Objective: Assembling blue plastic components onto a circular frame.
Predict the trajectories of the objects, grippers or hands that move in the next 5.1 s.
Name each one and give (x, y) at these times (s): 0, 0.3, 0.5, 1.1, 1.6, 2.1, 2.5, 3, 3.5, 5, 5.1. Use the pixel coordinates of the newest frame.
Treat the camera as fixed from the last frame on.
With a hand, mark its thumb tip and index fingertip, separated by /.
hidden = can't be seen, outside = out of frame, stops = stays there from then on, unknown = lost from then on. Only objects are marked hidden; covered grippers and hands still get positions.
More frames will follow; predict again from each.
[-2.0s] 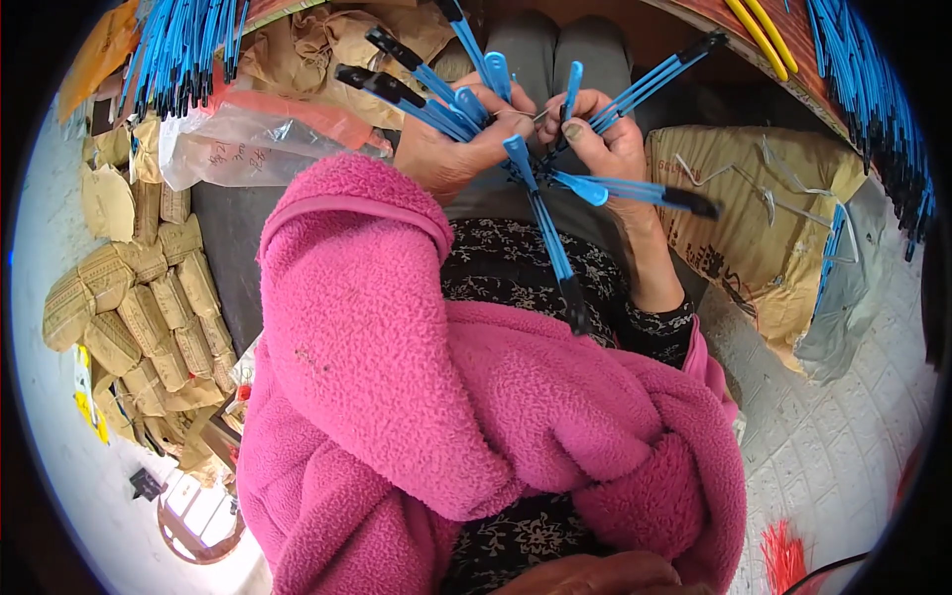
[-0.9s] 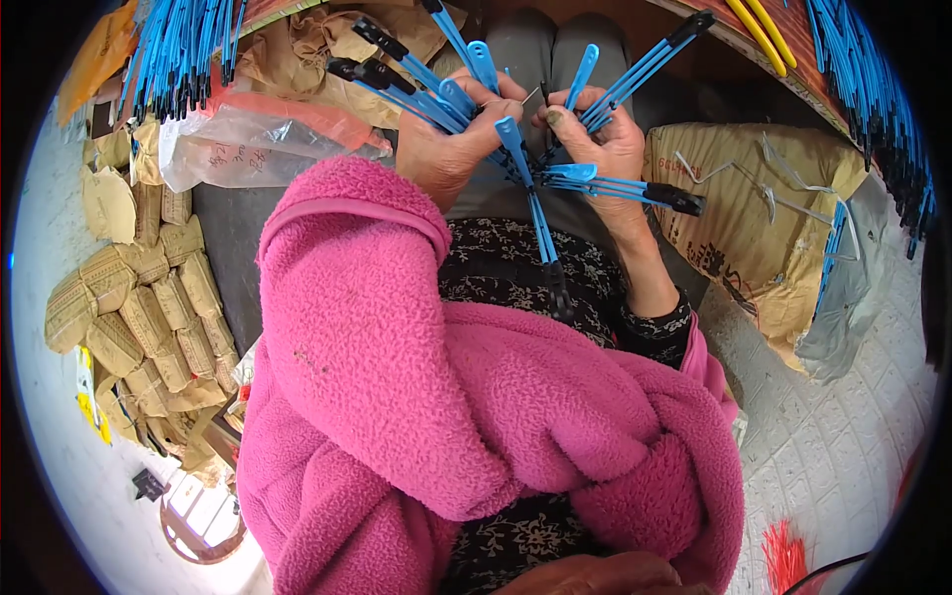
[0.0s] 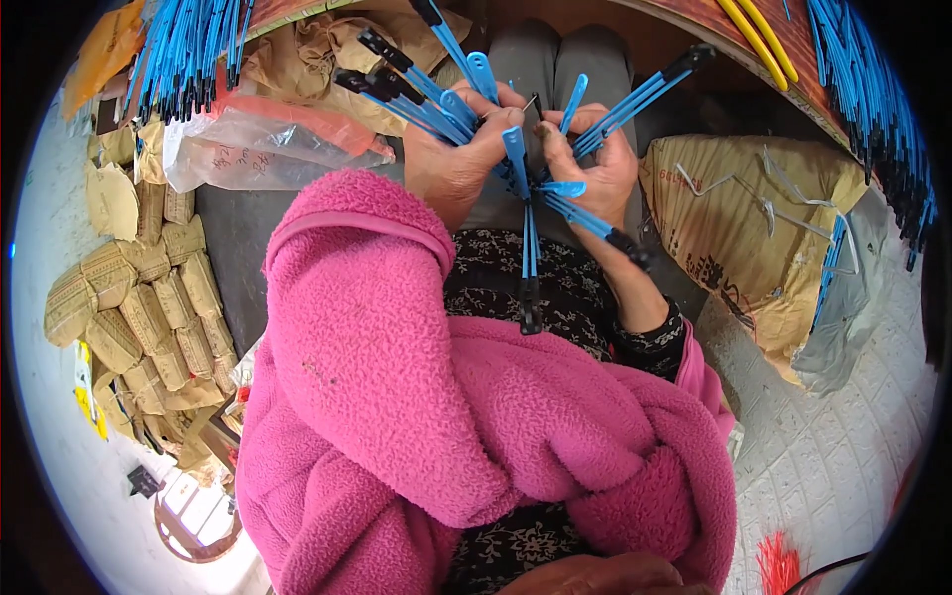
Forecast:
blue and black folding rib assembly: (521, 161) (520, 142) (519, 138) (478, 126) (457, 153) (494, 172) (477, 161) (467, 158) (473, 155) (480, 170) (482, 170)
left hand: (517, 119)/(504, 128) (515, 105)/(503, 116) (514, 100)/(504, 106) (478, 74)/(464, 81) (468, 134)/(445, 134) (472, 158)/(458, 151) (478, 146)/(456, 149) (475, 149)/(456, 141) (477, 138)/(461, 133) (496, 156)/(481, 144) (500, 159)/(484, 147)
right hand: (543, 126)/(556, 123) (539, 119)/(557, 119) (537, 117)/(555, 118) (497, 96)/(510, 87) (503, 146)/(481, 146) (581, 163)/(556, 152) (558, 182)/(545, 174) (513, 147)/(512, 147) (518, 144)/(515, 141) (503, 177)/(495, 163) (505, 178)/(498, 164)

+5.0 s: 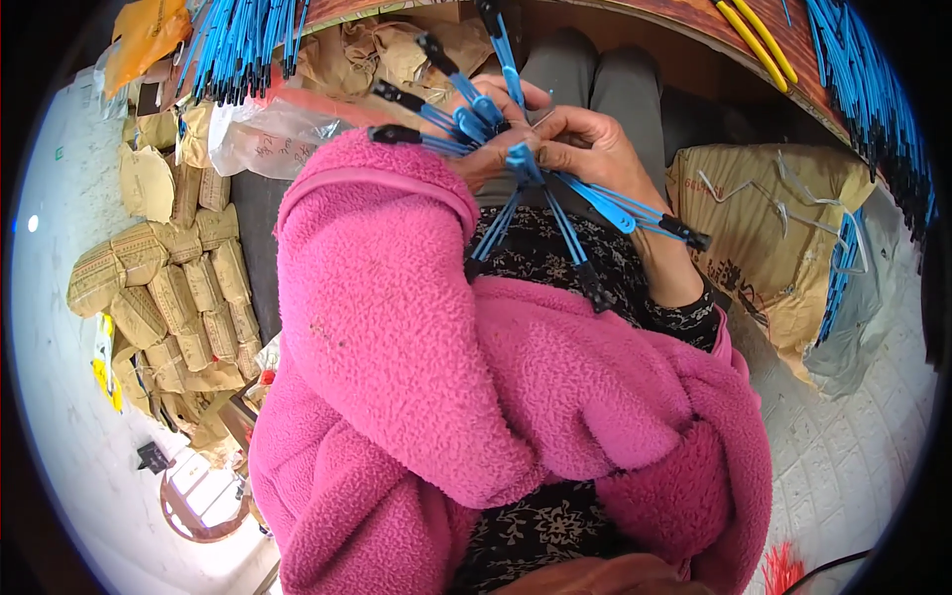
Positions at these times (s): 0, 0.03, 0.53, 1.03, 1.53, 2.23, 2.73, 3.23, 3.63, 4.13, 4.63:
blue and black folding rib assembly: (516, 149) (518, 149) (563, 140) (589, 126) (605, 131) (600, 144) (593, 150) (582, 164) (574, 163) (588, 155) (632, 188)
left hand: (530, 135)/(517, 126) (533, 138)/(520, 128) (581, 112)/(571, 112) (596, 105)/(589, 108) (611, 106)/(603, 108) (592, 168)/(617, 124) (548, 146)/(597, 136) (567, 145)/(576, 149) (564, 147)/(561, 145) (569, 123)/(574, 121) (616, 188)/(627, 156)
right hand: (536, 156)/(530, 145) (538, 158)/(532, 147) (675, 106)/(618, 118) (650, 182)/(616, 97) (629, 142)/(634, 120) (611, 143)/(611, 131) (605, 161)/(598, 141) (589, 175)/(585, 155) (579, 170)/(578, 154) (591, 155)/(594, 142) (640, 197)/(646, 174)

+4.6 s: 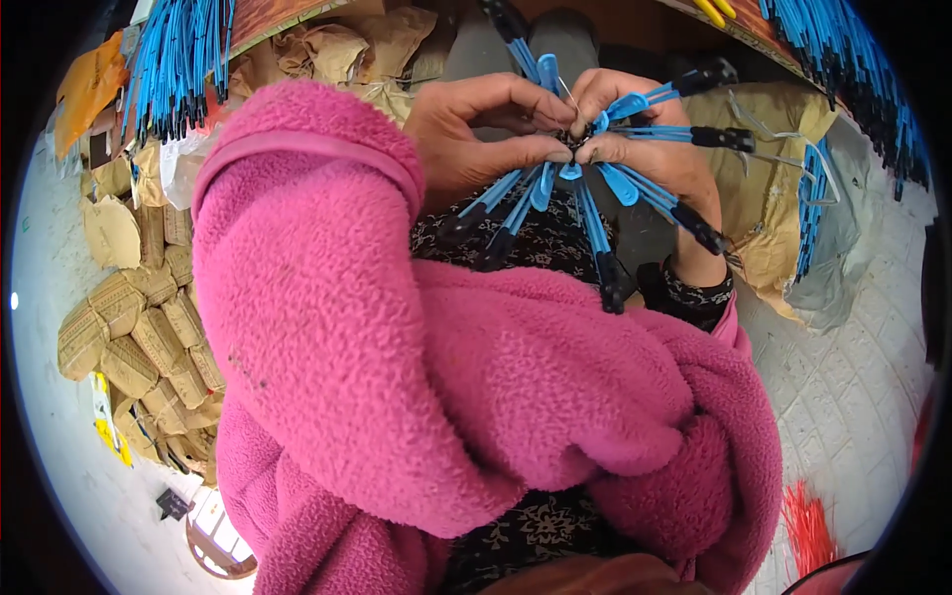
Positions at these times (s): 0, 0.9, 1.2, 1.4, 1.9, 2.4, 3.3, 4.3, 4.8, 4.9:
blue and black folding rib assembly: (570, 152) (581, 124) (589, 133) (593, 144) (604, 154) (604, 159) (593, 139) (587, 131) (570, 152) (575, 151)
left hand: (552, 155)/(560, 119) (563, 122)/(567, 105) (566, 134)/(565, 107) (564, 112)/(553, 57) (584, 166)/(600, 136) (573, 184)/(589, 167) (564, 166)/(574, 146) (565, 155)/(560, 134) (555, 167)/(559, 147) (558, 168)/(566, 148)
right hand: (579, 160)/(583, 135) (599, 130)/(597, 104) (602, 151)/(599, 114) (613, 178)/(606, 132) (616, 172)/(617, 131) (652, 122)/(654, 95) (691, 111)/(635, 36) (594, 153)/(598, 129) (582, 163)/(589, 144) (595, 154)/(591, 141)

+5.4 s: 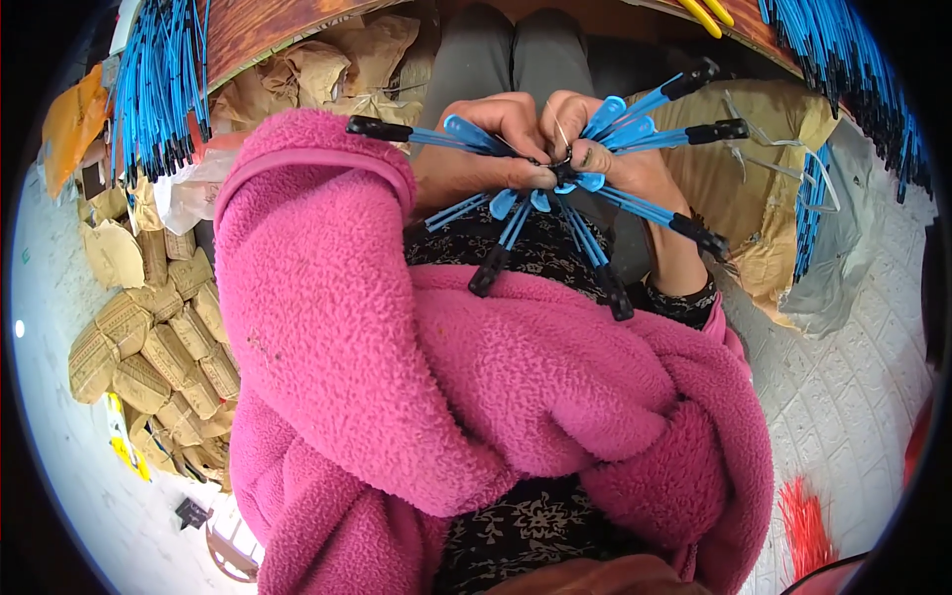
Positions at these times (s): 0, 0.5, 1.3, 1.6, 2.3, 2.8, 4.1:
blue and black folding rib assembly: (559, 173) (560, 178) (581, 204) (584, 213) (572, 206) (585, 215) (599, 184)
left hand: (545, 186)/(536, 169) (545, 186)/(532, 167) (568, 203)/(565, 199) (568, 204)/(566, 206) (550, 221)/(561, 204) (557, 227)/(566, 219) (579, 197)/(580, 188)
right hand: (574, 161)/(566, 156) (563, 187)/(574, 163) (592, 219)/(602, 191) (588, 219)/(589, 193) (588, 212)/(587, 192) (599, 220)/(595, 199) (592, 201)/(597, 179)

